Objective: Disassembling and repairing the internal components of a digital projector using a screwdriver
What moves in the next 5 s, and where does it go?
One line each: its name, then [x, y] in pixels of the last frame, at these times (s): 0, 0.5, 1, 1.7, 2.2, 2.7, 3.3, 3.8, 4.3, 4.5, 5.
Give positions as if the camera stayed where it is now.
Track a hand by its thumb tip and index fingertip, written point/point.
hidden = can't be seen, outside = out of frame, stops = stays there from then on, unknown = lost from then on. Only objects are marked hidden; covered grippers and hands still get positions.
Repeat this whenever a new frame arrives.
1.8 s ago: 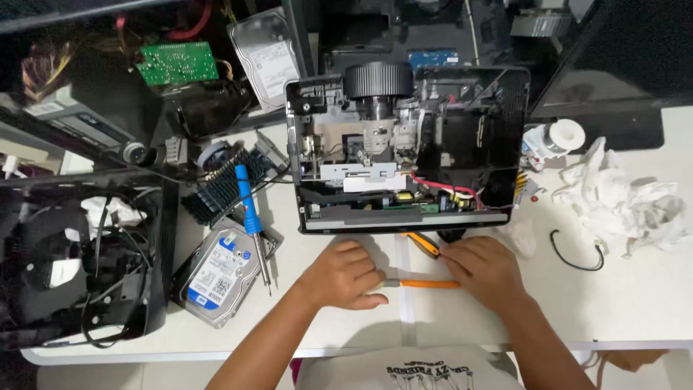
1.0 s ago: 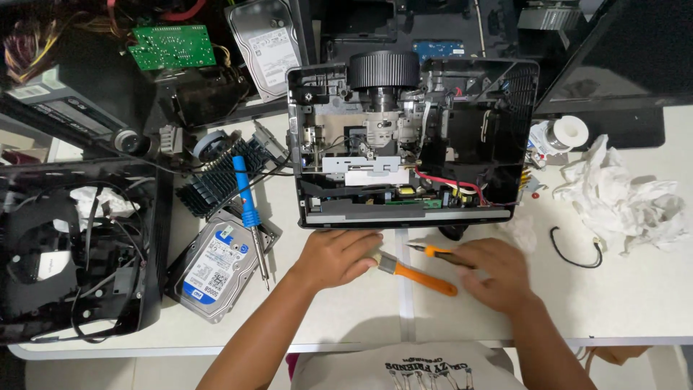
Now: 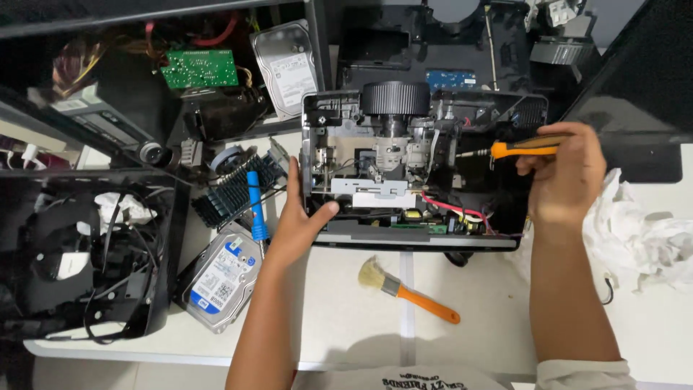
orange and black screwdriver: [518, 149] [480, 153] [456, 158] [448, 156] [447, 162] [463, 156] [475, 162] [476, 170] [472, 174] [470, 175] [476, 174]
left hand: [336, 202]/[291, 157] [332, 205]/[300, 168] [330, 212]/[303, 167] [331, 201]/[309, 163] [333, 201]/[311, 166] [333, 208]/[312, 172] [333, 206]/[311, 174] [332, 205]/[319, 172] [327, 195]/[305, 164] [333, 211]/[310, 181] [397, 235]/[378, 210]
right hand: [580, 135]/[547, 132] [510, 160]/[502, 144] [466, 173]/[471, 151] [467, 172]/[468, 154] [466, 174]/[464, 160] [489, 166]/[485, 155] [509, 166]/[499, 157] [507, 174]/[500, 164] [503, 176]/[495, 159] [500, 182]/[492, 160] [505, 177]/[496, 156]

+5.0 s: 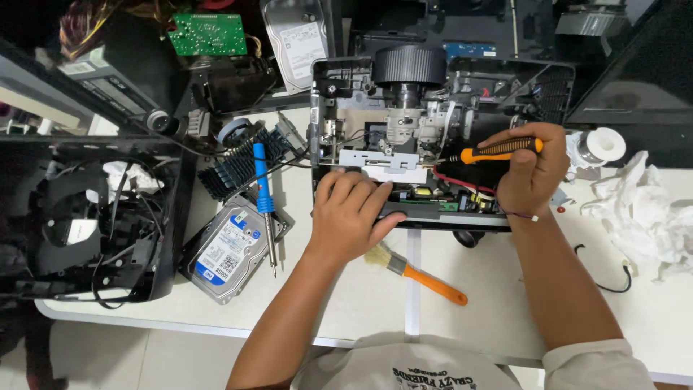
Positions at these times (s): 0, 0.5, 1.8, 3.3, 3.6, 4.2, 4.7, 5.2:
orange and black screwdriver: [494, 151] [658, 120] [538, 249] [534, 120] [526, 119] [543, 117] [520, 120] [510, 124]
left hand: [406, 213]/[387, 187] [414, 222]/[394, 189] [402, 220]/[393, 187] [415, 134]/[430, 113] [447, 158]/[455, 119] [448, 124]/[451, 115] [431, 122]/[431, 70] [428, 120]/[427, 70]
right hand: [526, 153]/[516, 132] outside/[683, 101] [541, 245]/[550, 248] [561, 94]/[564, 92] [554, 95]/[556, 91] [583, 93]/[592, 91] [540, 106]/[556, 106] [523, 113]/[541, 110]

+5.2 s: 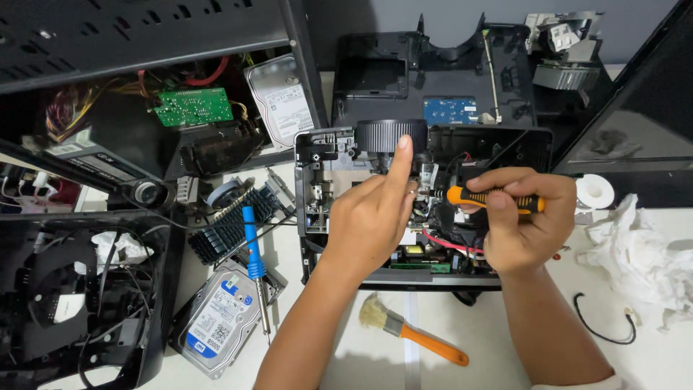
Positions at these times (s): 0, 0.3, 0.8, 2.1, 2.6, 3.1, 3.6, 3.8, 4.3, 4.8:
orange and black screwdriver: [487, 199] [485, 200] [488, 196] [458, 176] [455, 177] [450, 179] [445, 180] [446, 180] [445, 177] [434, 179]
left hand: [410, 185]/[402, 149] [410, 183]/[406, 147] [408, 187]/[403, 148] [387, 195]/[389, 172] stops
right hand: [499, 190]/[516, 186] [493, 189]/[513, 189] [496, 187]/[517, 183] [441, 172]/[459, 164] [437, 174]/[455, 165] [430, 180]/[446, 168] [431, 180]/[442, 174] [432, 181]/[441, 173] [451, 181]/[442, 147] [436, 184]/[432, 160]

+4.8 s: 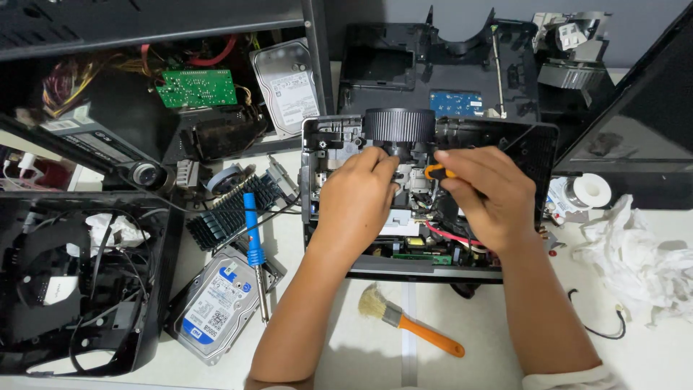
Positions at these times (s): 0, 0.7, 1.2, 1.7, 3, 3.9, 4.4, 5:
orange and black screwdriver: [440, 172] [427, 174] hidden hidden [425, 176] [427, 182] [435, 183] [426, 183]
left hand: [392, 190]/[394, 163] [419, 179]/[424, 150] [422, 189]/[431, 144] [415, 195]/[428, 130] [426, 191]/[412, 122] [422, 189]/[422, 125] [421, 190]/[431, 136] [418, 189]/[426, 130]
right hand: [442, 177]/[438, 153] [433, 187]/[431, 176] [418, 195]/[418, 183] [412, 202]/[414, 194] [430, 194]/[431, 165] [435, 190]/[424, 173] [423, 200]/[434, 163] [424, 193]/[420, 177]

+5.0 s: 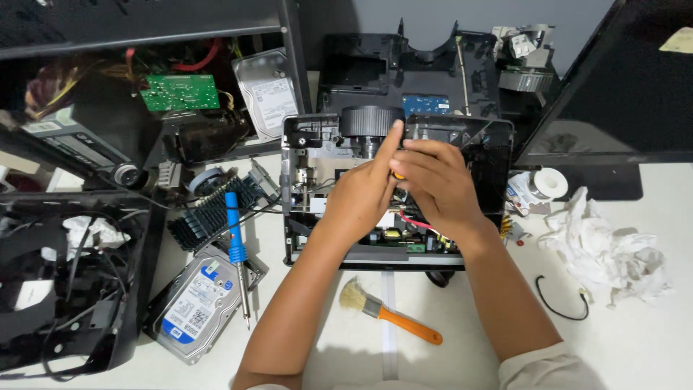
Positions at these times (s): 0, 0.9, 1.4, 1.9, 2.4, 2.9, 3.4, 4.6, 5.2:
orange and black screwdriver: [398, 173] [567, 204] hidden hidden hidden [582, 245] [524, 239] [477, 164] [431, 167]
yellow screwdriver bit holder: [507, 226] [507, 226] [505, 227] [580, 239] [588, 230] stops
small crumpled white tissue: hidden [507, 279] [507, 279] [507, 279] [497, 284] [553, 247] hidden [549, 256] [549, 256]
left hand: [392, 181]/[396, 125] [381, 183]/[395, 126] [379, 183]/[396, 130] [386, 181]/[395, 128] [389, 182]/[384, 122] [390, 186]/[385, 128] [393, 187]/[390, 132] [366, 171]/[377, 148] [364, 173]/[375, 154]
right hand: [396, 182]/[392, 167] [585, 193]/[599, 177] [480, 242]/[500, 200] [565, 255]/[582, 222] [491, 294]/[492, 277] [582, 241]/[592, 216] [525, 238]/[532, 227] [489, 160]/[511, 145] [431, 164]/[450, 149]

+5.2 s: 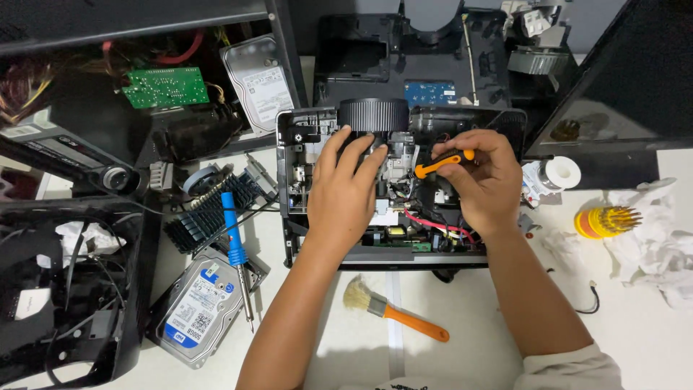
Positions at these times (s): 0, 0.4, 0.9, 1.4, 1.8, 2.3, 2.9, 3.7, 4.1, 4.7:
orange and black screwdriver: [442, 164] [440, 165] [438, 166] [435, 174] [434, 173] [432, 172] [433, 171] [432, 170] stops
right hand: [441, 161]/[462, 144] [440, 162]/[459, 144] [437, 166]/[457, 147] [429, 175]/[451, 155] [426, 177]/[450, 155] [425, 174]/[448, 154] [431, 170]/[447, 154] [433, 167]/[446, 152] [438, 163]/[445, 152] [440, 167]/[444, 160]

